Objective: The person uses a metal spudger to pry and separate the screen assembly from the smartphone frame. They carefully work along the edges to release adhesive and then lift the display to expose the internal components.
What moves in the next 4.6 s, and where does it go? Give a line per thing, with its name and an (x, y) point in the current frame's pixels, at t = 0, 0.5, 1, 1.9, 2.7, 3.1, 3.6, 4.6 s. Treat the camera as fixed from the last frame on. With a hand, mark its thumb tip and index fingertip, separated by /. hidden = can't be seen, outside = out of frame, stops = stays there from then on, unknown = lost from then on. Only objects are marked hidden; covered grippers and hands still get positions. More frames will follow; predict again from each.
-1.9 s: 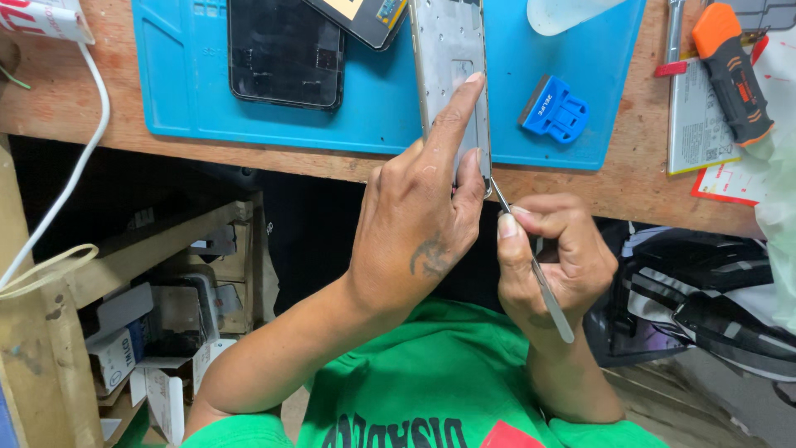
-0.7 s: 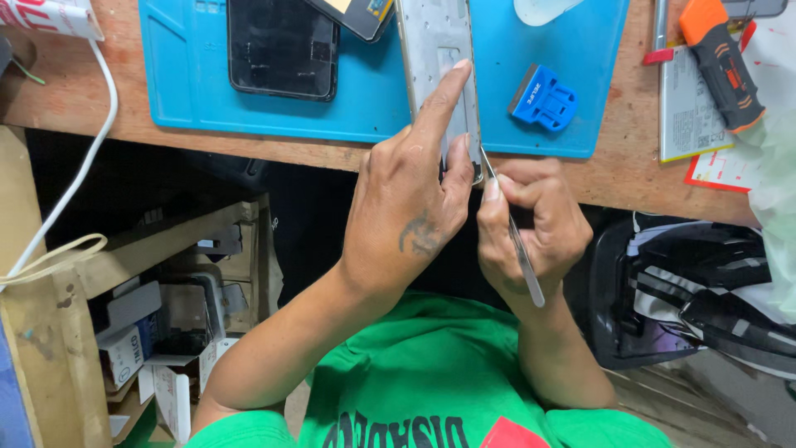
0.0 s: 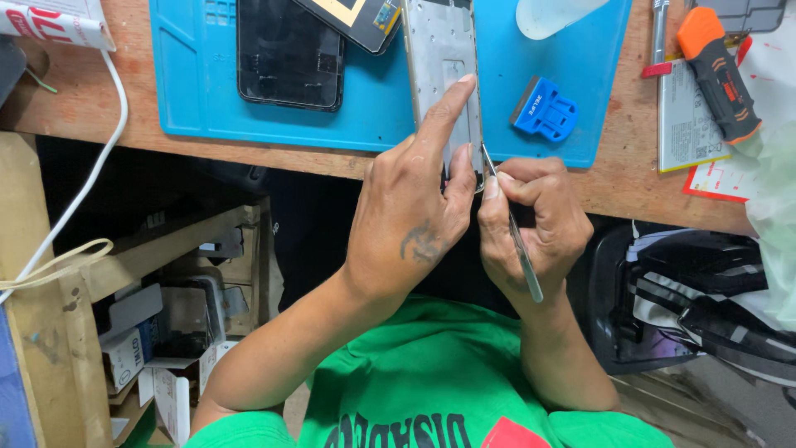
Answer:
silver smartphone frame: (445, 87) (441, 88) (438, 93) (440, 92) (441, 143) stops
metal tweezers (pry tool): (512, 224) (521, 239) (511, 221) (515, 212) (521, 206) (518, 201) (521, 197) (516, 207)
left hand: (465, 149)/(463, 67) (459, 152)/(404, 42) (458, 156)/(386, 47) (458, 154)/(376, 43) (463, 200)/(384, 118) (462, 198)/(381, 116) (464, 197)/(382, 117) (463, 201)/(373, 113)
right hand: (494, 181)/(505, 190) (502, 193)/(512, 202) (494, 176)/(506, 190) (497, 161)/(505, 178) (502, 163)/(508, 183) (502, 157)/(509, 178) (504, 149)/(510, 169) (492, 155)/(501, 170)

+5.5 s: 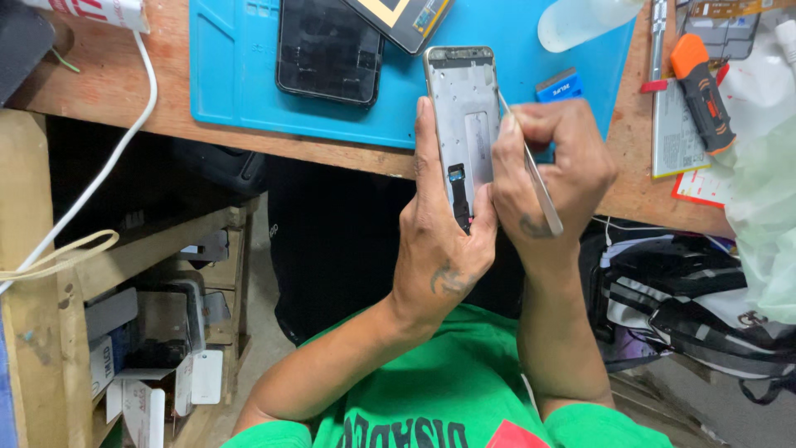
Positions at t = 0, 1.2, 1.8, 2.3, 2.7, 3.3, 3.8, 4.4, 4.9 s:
silver smartphone frame: (466, 139) (469, 130) (471, 130) (471, 129) (469, 131) (462, 142) (485, 197) (459, 214) (419, 247)
metal tweezers (pry tool): (529, 162) (528, 147) (531, 147) (530, 134) (529, 140) (593, 179) (563, 253) (550, 270) (518, 286)
left hand: (486, 190)/(411, 102) (485, 188)/(413, 104) (486, 186)/(414, 103) (486, 184)/(413, 99) (485, 186)/(414, 103) (480, 191)/(475, 138) (488, 249)/(486, 244) (465, 274)/(471, 270) (419, 254)/(420, 219)
right hand: (510, 117)/(516, 132) (510, 111)/(517, 123) (513, 104)/(518, 119) (515, 97)/(521, 106) (514, 99)/(518, 114) (575, 153)/(584, 143) (548, 240)/(537, 237) (497, 261)/(511, 240) (468, 281)/(482, 264)

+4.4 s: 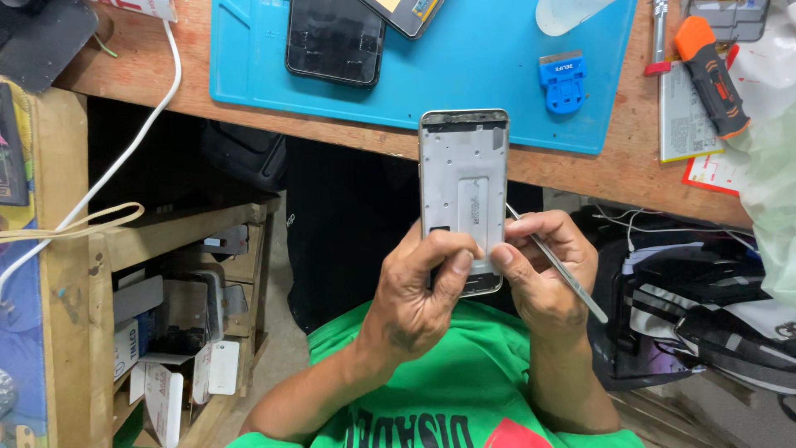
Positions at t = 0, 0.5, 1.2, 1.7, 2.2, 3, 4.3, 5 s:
silver smartphone frame: (464, 202) (424, 234) (439, 266) (445, 247) (459, 264) (461, 199) (458, 174) (460, 175)
metal tweezers (pry tool): (556, 263) (524, 279) (529, 238) (535, 238) (554, 244) (538, 242) (541, 270) (538, 252)
left hand: (466, 258)/(473, 255) (421, 236)/(425, 205) (446, 269)/(443, 248) (450, 241)/(449, 218) (467, 265)/(463, 235) (471, 203)/(446, 152) (478, 204)/(465, 154) (480, 205)/(467, 155)
right hand: (502, 252)/(518, 232) (473, 273)/(487, 256) (477, 194)/(495, 203) (492, 219)/(504, 203) (503, 184)/(504, 203) (512, 213)/(529, 192) (519, 227)/(521, 219) (516, 202)/(516, 195)

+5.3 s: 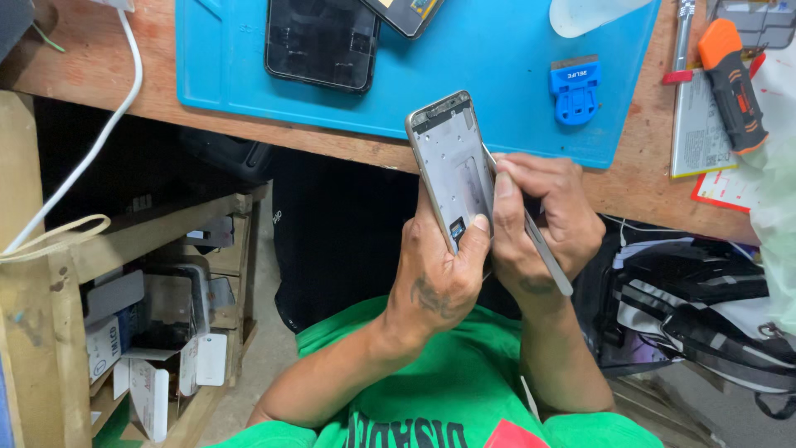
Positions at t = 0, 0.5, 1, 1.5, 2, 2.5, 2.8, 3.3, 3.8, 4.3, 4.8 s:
silver smartphone frame: (454, 187) (452, 185) (453, 185) (456, 184) (453, 183) (452, 183) (450, 187) (435, 198) (458, 238) (463, 241) (457, 245)
metal tweezers (pry tool): (527, 220) (530, 212) (525, 202) (524, 197) (527, 193) (517, 190) (521, 173) (554, 144) (558, 177) (558, 185) (552, 199)
left hand: (479, 218)/(461, 159) (478, 216)/(460, 156) (480, 214)/(446, 151) (480, 215)/(448, 145) (481, 213)/(439, 143) (475, 218)/(450, 152) (471, 221)/(455, 153) (447, 237)/(468, 190) (466, 277)/(470, 219) (470, 282)/(473, 226) (471, 286)/(474, 227)
right hand: (507, 174)/(505, 166) (511, 168)/(506, 162) (504, 166)/(503, 158) (496, 155)/(495, 144) (496, 141)/(492, 138) (492, 145)/(493, 133) (490, 126)/(490, 117) (523, 124)/(513, 105) (502, 143)/(504, 150) (507, 154)/(501, 166) (506, 184)/(500, 164)

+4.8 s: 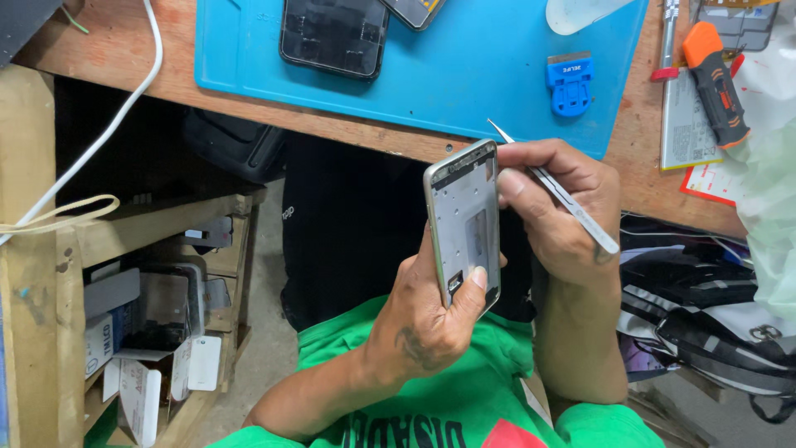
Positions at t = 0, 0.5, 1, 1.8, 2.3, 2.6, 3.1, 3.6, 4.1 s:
silver smartphone frame: (464, 231) (460, 238) (419, 206) (392, 203) stops
metal tweezers (pry tool): (555, 188) (557, 218) (589, 267) (519, 243) (511, 259) (504, 260) (494, 255) stops
left hand: (478, 269)/(480, 214) (480, 274)/(481, 215) (443, 237)/(456, 198) (419, 239)/(423, 198) stops
right hand: (512, 174)/(505, 155) (506, 228)/(498, 166) (537, 256)/(556, 199) (527, 238)/(512, 239) (526, 240)/(510, 228) (509, 243)/(494, 229) (505, 242)/(484, 215) (520, 235)/(497, 236) (495, 246)/(479, 223)

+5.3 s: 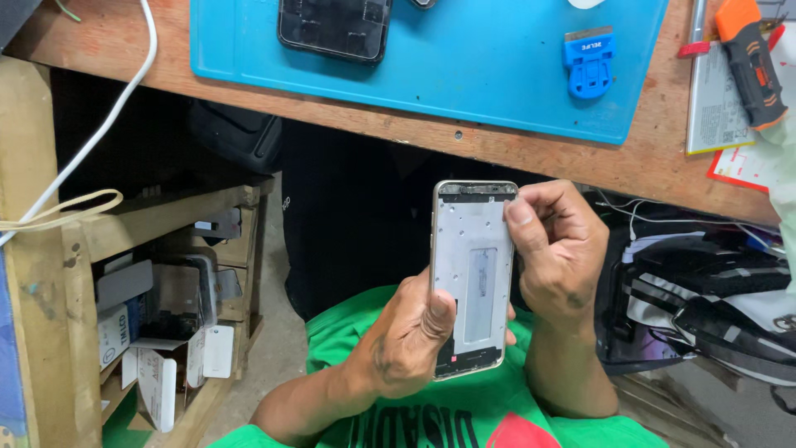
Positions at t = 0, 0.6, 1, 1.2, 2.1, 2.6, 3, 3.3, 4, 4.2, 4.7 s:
silver smartphone frame: (473, 279) (483, 285) (490, 260) (486, 256) (465, 251) (367, 147) (277, 104) (246, 116) (258, 90) (278, 87) (303, 100)
gold-backed display panel: (423, 3) (423, 3) (423, 3) (423, 3) (423, 3) (423, 3) (423, 3) (423, 3) outside outside (578, 27)
left hand: (435, 296)/(501, 289) (422, 284)/(512, 299) (444, 248)/(476, 267) (424, 189)/(435, 188) (439, 242)/(455, 238) (365, 173)/(349, 106) (285, 136)/(244, 70) (252, 137)/(211, 74) (250, 103)/(253, 55) (242, 111)/(266, 48) (289, 174)/(303, 90)
right hand: (518, 205)/(516, 210) (555, 198)/(547, 173) (503, 255)/(493, 235) (500, 256)/(490, 234) (494, 240)/(478, 231) (507, 55)/outside outside outside outside (592, 18)/outside (655, 113)/(523, 28)

